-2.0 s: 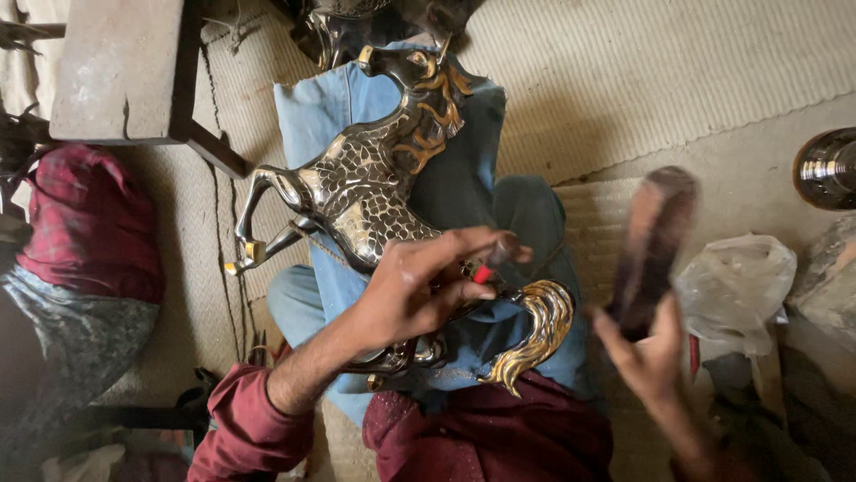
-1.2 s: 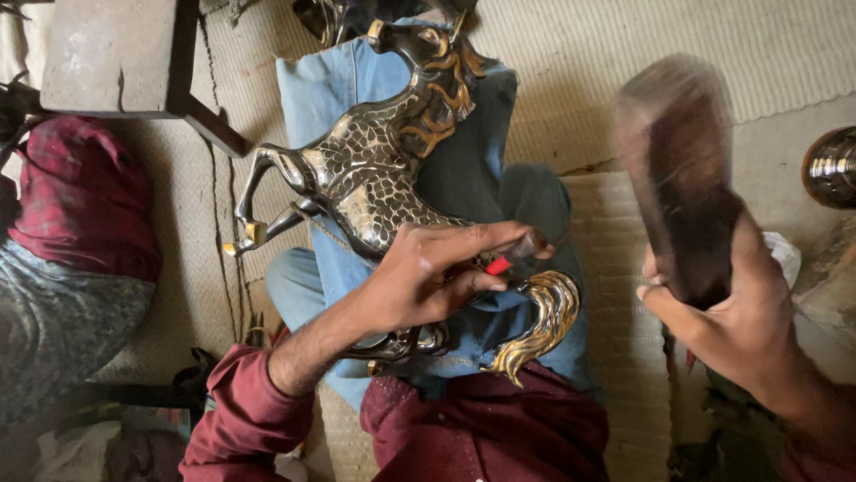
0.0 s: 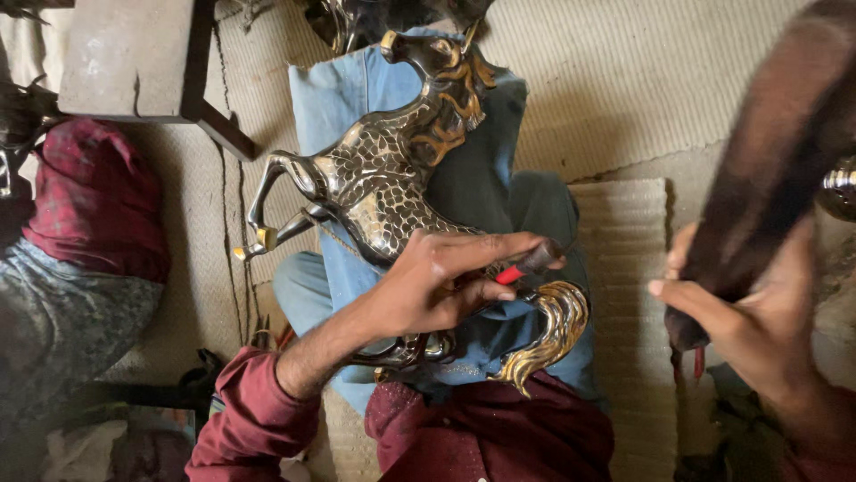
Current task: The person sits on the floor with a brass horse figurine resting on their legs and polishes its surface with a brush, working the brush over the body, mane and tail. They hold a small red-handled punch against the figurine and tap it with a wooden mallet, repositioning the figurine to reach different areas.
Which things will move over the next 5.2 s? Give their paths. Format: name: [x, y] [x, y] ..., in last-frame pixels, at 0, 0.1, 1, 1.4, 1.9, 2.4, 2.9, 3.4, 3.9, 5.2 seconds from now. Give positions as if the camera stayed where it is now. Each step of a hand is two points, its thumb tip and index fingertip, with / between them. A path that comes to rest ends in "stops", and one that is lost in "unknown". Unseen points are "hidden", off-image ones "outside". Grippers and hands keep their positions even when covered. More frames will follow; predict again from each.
dark wooden mallet: [769, 174] [769, 215] [684, 195] [670, 192] [614, 241] [668, 244] [665, 243] [770, 194] [637, 162] [568, 227]
red-handled metal punch: [516, 270] [516, 272] [516, 272] [516, 270] [514, 269] [474, 241] [491, 249] [496, 253] stops
left hand: [506, 297]/[540, 235] [507, 297]/[540, 236] [504, 298]/[534, 237] [506, 298]/[538, 236] [507, 297]/[537, 243] [485, 264]/[504, 211] [493, 281]/[504, 219] stops
right hand: [662, 283]/[708, 229] [657, 284]/[691, 242] [649, 282]/[666, 245] [652, 286]/[659, 217] [662, 291]/[672, 217] [639, 297]/[673, 251] [604, 300]/[636, 277] [651, 274]/[673, 249] [643, 271]/[639, 178] [641, 271]/[629, 195]

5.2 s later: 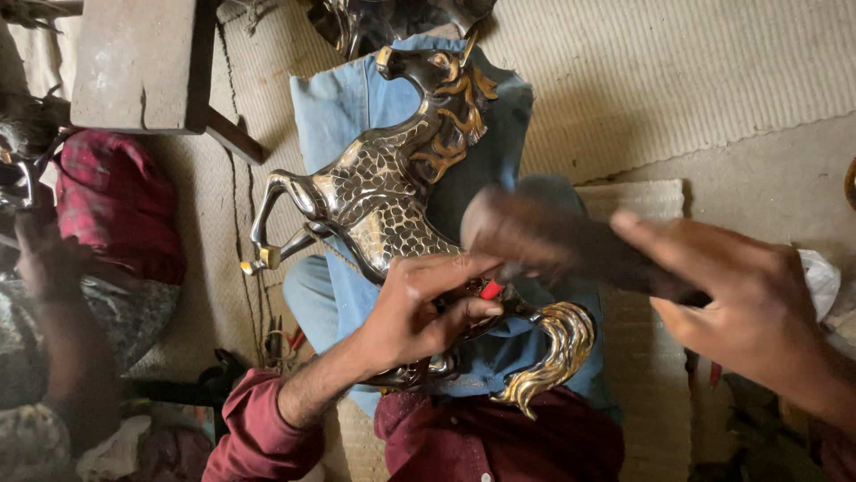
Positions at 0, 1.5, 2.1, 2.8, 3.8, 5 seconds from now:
dark wooden mallet: [578, 246] [642, 202] [594, 236] [645, 215] [719, 373] [793, 268]
red-handled metal punch: [495, 287] [495, 285] [494, 281] [493, 283] hidden [451, 309]
left hand: [498, 312]/[513, 253] [495, 313]/[514, 252] [495, 309]/[512, 253] [492, 310]/[509, 251] outside [456, 326]/[468, 278]
right hand: [655, 293]/[643, 216] [655, 287]/[660, 217] [663, 294]/[649, 231] [667, 300]/[663, 203] [597, 346]/[688, 327] [660, 366]/[721, 341]

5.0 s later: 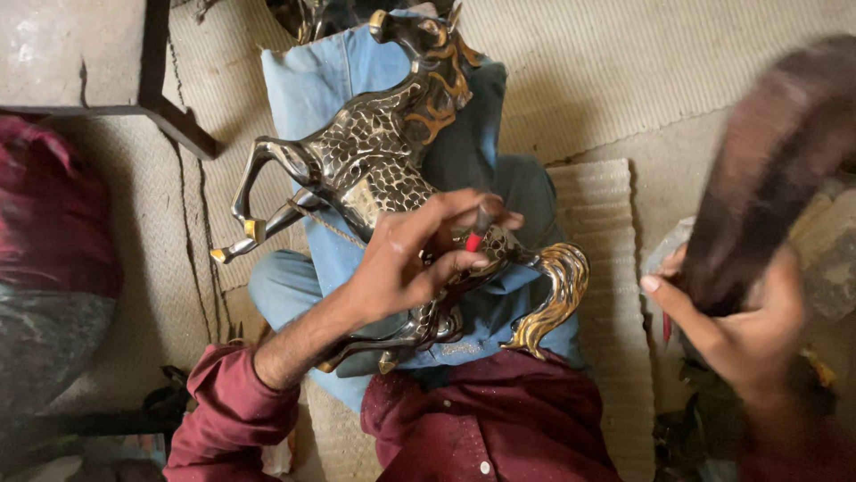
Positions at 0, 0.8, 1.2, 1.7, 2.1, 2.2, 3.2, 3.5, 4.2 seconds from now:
dark wooden mallet: [762, 174] [572, 222] [583, 225] [650, 180] [633, 196] [624, 196] [595, 223] [591, 219] [610, 199]
left hand: [478, 257]/[494, 200] [474, 270]/[494, 225] [478, 269]/[492, 212] [479, 270]/[495, 215] [480, 268]/[495, 209] [480, 268]/[496, 211] [467, 267]/[492, 219] stops
right hand: [657, 282]/[708, 250] [656, 281]/[639, 196] [663, 288]/[643, 199] [665, 273]/[671, 170] [667, 275]/[676, 179] [675, 269]/[687, 177] [672, 271]/[651, 182] [666, 270]/[662, 181] [662, 267]/[659, 186]

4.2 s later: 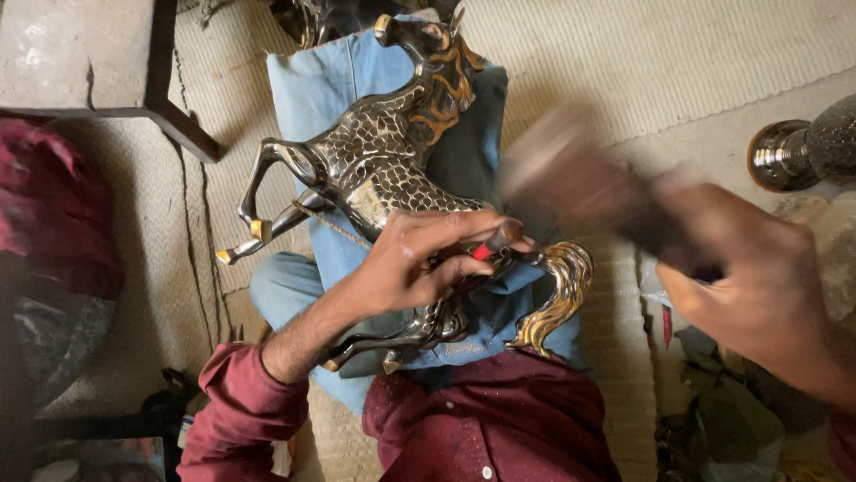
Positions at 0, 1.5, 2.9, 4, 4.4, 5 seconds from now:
dark wooden mallet: [613, 197] [617, 214] [585, 235] [591, 223] [580, 224] [665, 164]
right hand: [663, 262]/[659, 183] [670, 269]/[661, 177] [658, 264]/[649, 189] [655, 260]/[655, 188] [658, 267]/[637, 182] [651, 265]/[648, 185]

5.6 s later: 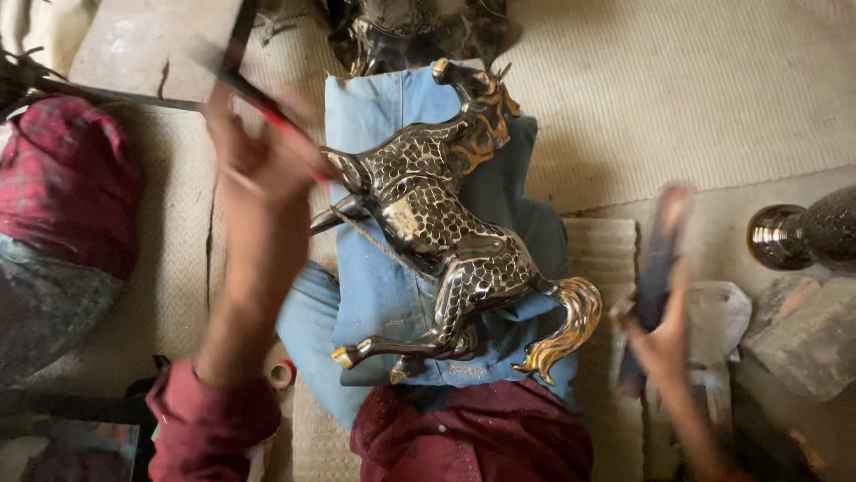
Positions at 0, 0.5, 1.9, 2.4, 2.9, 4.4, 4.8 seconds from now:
dark wooden mallet: [653, 284] [599, 336] hidden hidden hidden [780, 259] [623, 247]
red-handled metal punch: [267, 112] [419, 271] [425, 258] [435, 238] [431, 257] [493, 240] [490, 246]
left hand: [315, 151]/[272, 99] [378, 302]/[416, 258] [406, 290]/[418, 242] [411, 272]/[425, 228] [420, 284]/[429, 240] [488, 262]/[514, 208] [488, 277]/[516, 224]
right hand: [612, 302]/[674, 253] [580, 360]/[616, 315] [581, 334]/[611, 288] [601, 322]/[620, 275] unknown

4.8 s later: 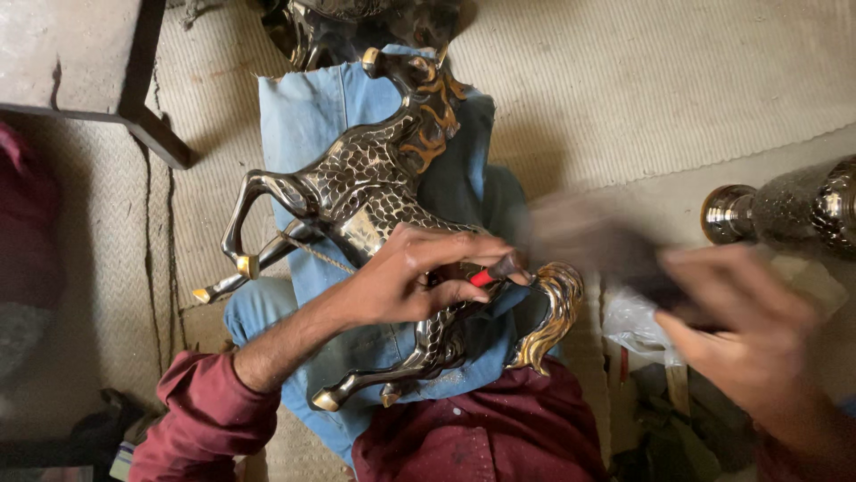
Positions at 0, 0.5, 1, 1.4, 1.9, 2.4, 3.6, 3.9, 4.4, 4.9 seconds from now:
dark wooden mallet: [619, 261] [597, 271] [726, 228] [619, 268] [626, 261] [701, 231] [598, 265] [668, 246] [602, 271] [612, 275]
right hand: [665, 311]/[685, 257] [666, 314]/[672, 263] [658, 299]/[693, 240] [645, 308]/[670, 255] [645, 304]/[670, 247] [643, 299]/[667, 241] [650, 297]/[653, 255] [655, 297]/[668, 228] [660, 303]/[662, 232] [660, 299]/[661, 247]

